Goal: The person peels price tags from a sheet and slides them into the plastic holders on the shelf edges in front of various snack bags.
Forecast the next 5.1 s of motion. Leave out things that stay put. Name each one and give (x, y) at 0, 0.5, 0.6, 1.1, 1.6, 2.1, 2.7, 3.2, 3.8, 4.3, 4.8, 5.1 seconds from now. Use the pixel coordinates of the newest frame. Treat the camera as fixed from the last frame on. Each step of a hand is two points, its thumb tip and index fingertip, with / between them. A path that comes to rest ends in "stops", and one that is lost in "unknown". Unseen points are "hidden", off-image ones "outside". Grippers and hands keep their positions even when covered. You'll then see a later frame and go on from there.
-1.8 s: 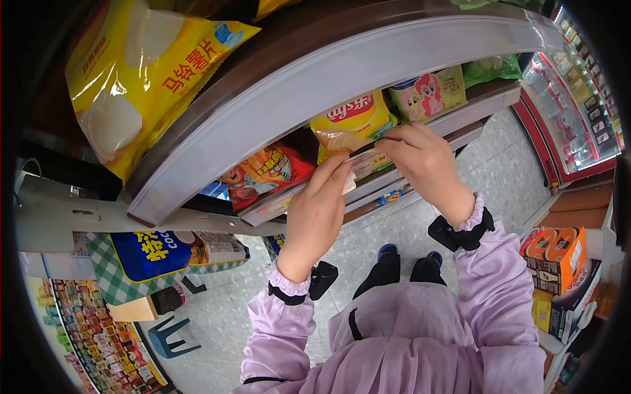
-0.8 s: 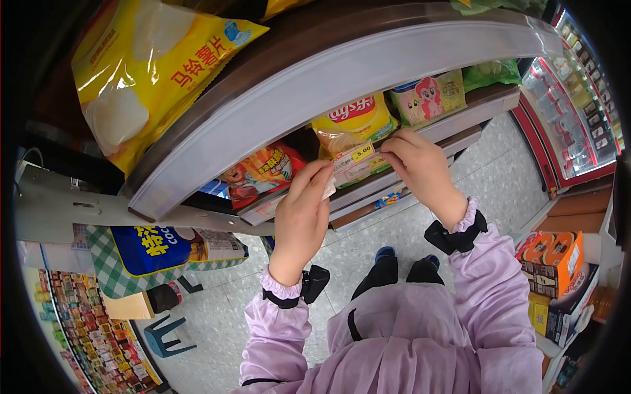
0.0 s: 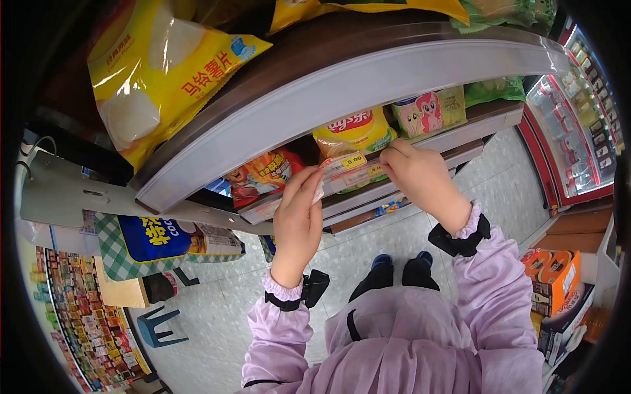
stack of price tags: (317, 194) (318, 187) (319, 184) (353, 190) (378, 194) (361, 194) (318, 186) (322, 200) (338, 193) stops
red and yellow price tag: (344, 164) (347, 163) (349, 162) (392, 168) (418, 151) (403, 172) (371, 165) (355, 169) (355, 170) (360, 167) (360, 170) (362, 173)
left hand: (308, 199)/(321, 171) (324, 191)/(325, 171) (325, 187)/(327, 171) (359, 191)/(367, 181) (372, 183)/(382, 175) (367, 200)/(376, 182) (320, 193)/(305, 150) (326, 205)/(337, 177) (332, 205)/(342, 174) (329, 207)/(339, 175) stops
right hand: (389, 166)/(390, 160) (407, 167)/(400, 157) (414, 167)/(406, 158) (410, 196)/(400, 187) (401, 192)/(396, 180) (412, 167)/(407, 146) (391, 160)/(388, 157) (382, 168)/(374, 161) (378, 174)/(366, 163) (397, 171)/(389, 159) (395, 174)/(389, 162) (397, 177)/(390, 164)

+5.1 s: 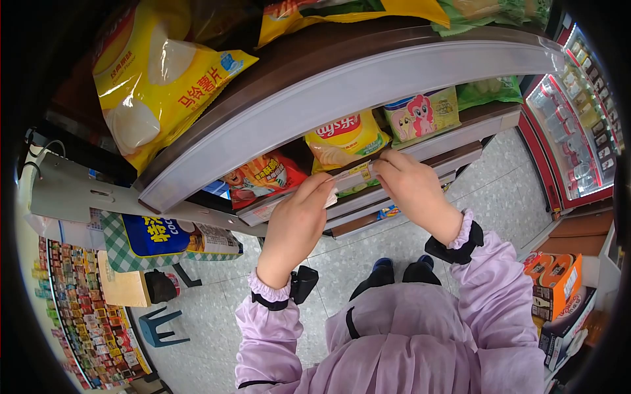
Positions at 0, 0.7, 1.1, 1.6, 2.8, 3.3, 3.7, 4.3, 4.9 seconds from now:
stack of price tags: (330, 198) (339, 194) (339, 196) (346, 205) (352, 216) (344, 218) (340, 227) (342, 237) (337, 229)
red and yellow price tag: hidden hidden hidden hidden hidden hidden hidden (358, 244) (352, 232)
left hand: (318, 210)/(332, 183) (327, 205)/(338, 183) (326, 207)/(337, 184) (334, 214)/(343, 193) (335, 226)/(343, 208) (336, 225)/(349, 202) (349, 236)/(352, 203) (355, 249)/(366, 214) (348, 241)/(360, 212)
right hand: (388, 181)/(381, 168) (385, 177)/(377, 164) (384, 175)/(375, 164) (382, 175)/(375, 164) (378, 178)/(371, 167) (384, 180)/(381, 173) (362, 228)/(367, 220) (364, 229)/(366, 227) (360, 224)/(363, 221)

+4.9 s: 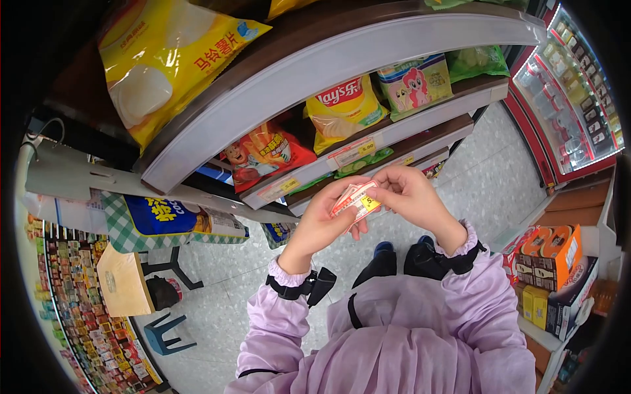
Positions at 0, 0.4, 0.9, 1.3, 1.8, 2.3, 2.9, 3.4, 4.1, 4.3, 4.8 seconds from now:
stack of price tags: (346, 199) (346, 192) (352, 185) (344, 182) (347, 181) (362, 181) (384, 183) (414, 192) (480, 198) (484, 197) (471, 197)
red and yellow price tag: (361, 200) (366, 195) (369, 190) (374, 184) (379, 182) (393, 186) (411, 191) (436, 198) (494, 201) (498, 199) (484, 198)
left hand: (358, 209)/(367, 181) (356, 201)/(365, 176) (363, 195)/(371, 172) (356, 192)/(364, 168) (358, 190)/(369, 167) (373, 192)/(383, 168) (394, 197)/(404, 173) (422, 202)/(427, 185) (487, 203)/(488, 195) (491, 201)/(492, 191) (479, 200)/(480, 192)
right hand: (368, 192)/(370, 190) (378, 180)/(373, 185) (382, 182)/(382, 182) (390, 174)/(390, 174) (405, 170)/(398, 171) (414, 183)/(412, 172) (434, 184)/(429, 177) (453, 196)/(452, 191) (499, 199)/(497, 198) (504, 197)/(501, 195) (490, 198)/(488, 191)

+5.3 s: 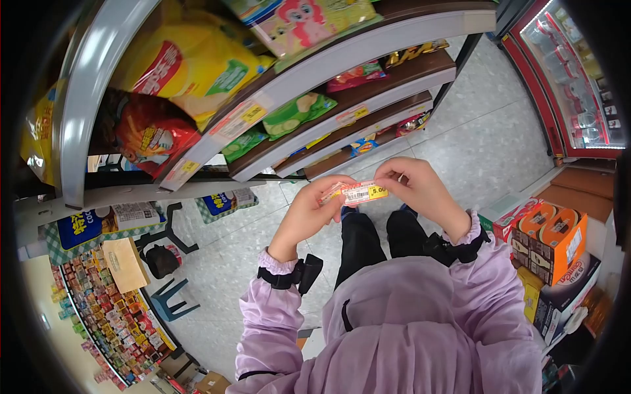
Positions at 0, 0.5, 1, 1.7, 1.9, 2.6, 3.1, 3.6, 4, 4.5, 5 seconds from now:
stack of price tags: (335, 191) (254, 196) (240, 182) (236, 175) (236, 174) (240, 175) hidden hidden hidden hidden hidden
red and yellow price tag: (363, 193) (290, 172) (251, 167) (244, 169) (244, 169) (247, 170) (244, 173) (245, 172) stops
left hand: (344, 196)/(353, 183) (253, 196)/(259, 189) (239, 184)/(241, 179) (235, 179)/(235, 170) (234, 179)/(234, 170) (236, 179)/(238, 172) (234, 186)/(237, 179) (238, 187)/(238, 183) (246, 191)/(244, 184) (247, 191)/(246, 187) (247, 194)/(247, 190)
right hand: (380, 184)/(379, 179) (301, 166)/(302, 161) (258, 163)/(259, 161) (251, 164)/(251, 161) (253, 163)/(254, 162) (254, 165)/(254, 163) (257, 169)/(254, 168) (258, 167)/(253, 165) (263, 173)/(257, 164) stops

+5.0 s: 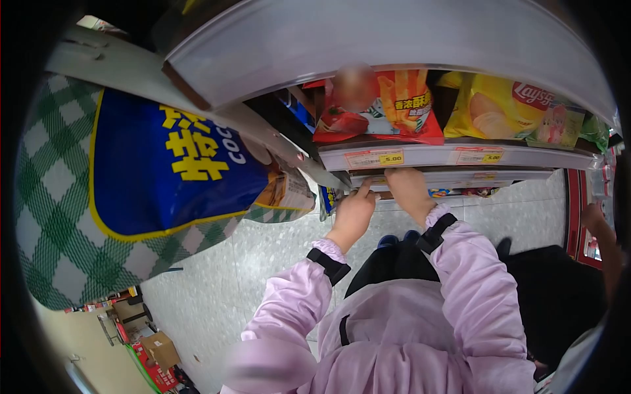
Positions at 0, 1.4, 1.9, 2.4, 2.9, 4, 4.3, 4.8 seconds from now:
stack of price tags: hidden hidden (379, 196) (401, 207) (423, 216) (474, 222) (475, 233) (468, 231)
red and yellow price tag: hidden hidden hidden (415, 214) (436, 222) (479, 211) (479, 212) (475, 220)
left hand: (368, 204)/(368, 199) (371, 202)/(367, 201) (388, 198)/(390, 199) (408, 220)/(415, 192) (429, 230)/(438, 201) (475, 222)/(484, 194) (480, 223)/(487, 200) (472, 229)/(474, 214)
right hand: (393, 191)/(392, 179) (391, 185)/(391, 182) (394, 194)/(397, 193) (423, 204)/(423, 204) (450, 214)/(443, 212) (487, 210)/(483, 204) (488, 211)/(485, 205) (487, 220)/(485, 211)

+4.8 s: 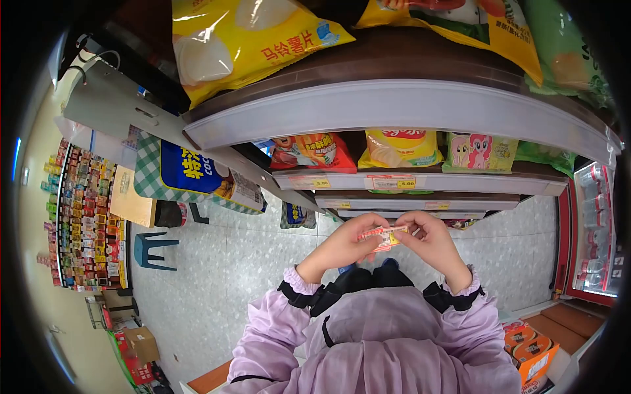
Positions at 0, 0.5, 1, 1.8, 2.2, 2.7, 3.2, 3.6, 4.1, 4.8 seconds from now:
stack of price tags: (380, 241) (331, 226) (308, 197) (309, 191) (310, 190) (312, 190) (315, 190) (313, 191) (307, 194) (299, 197)
red and yellow price tag: (386, 233) (366, 230) (326, 179) (317, 177) (320, 176) (321, 177) (322, 177) (316, 181) (310, 181) (307, 182)
left hand: (382, 240)/(388, 229) (340, 232)/(347, 219) (310, 202)/(316, 189) (298, 196)/(308, 182) (297, 199)/(307, 181) (298, 198)/(308, 181) (301, 200)/(310, 181) (298, 195)/(309, 182) (294, 208)/(303, 191) (295, 215)/(305, 198)
right hand: (397, 234)/(398, 227) (382, 228)/(385, 224) (353, 187)/(352, 180) (346, 191)/(344, 179) (350, 196)/(342, 179) (349, 195)/(344, 179) (348, 194)/(343, 182) (343, 193)/(338, 177) (336, 190)/(333, 179) (330, 196)/(326, 178)

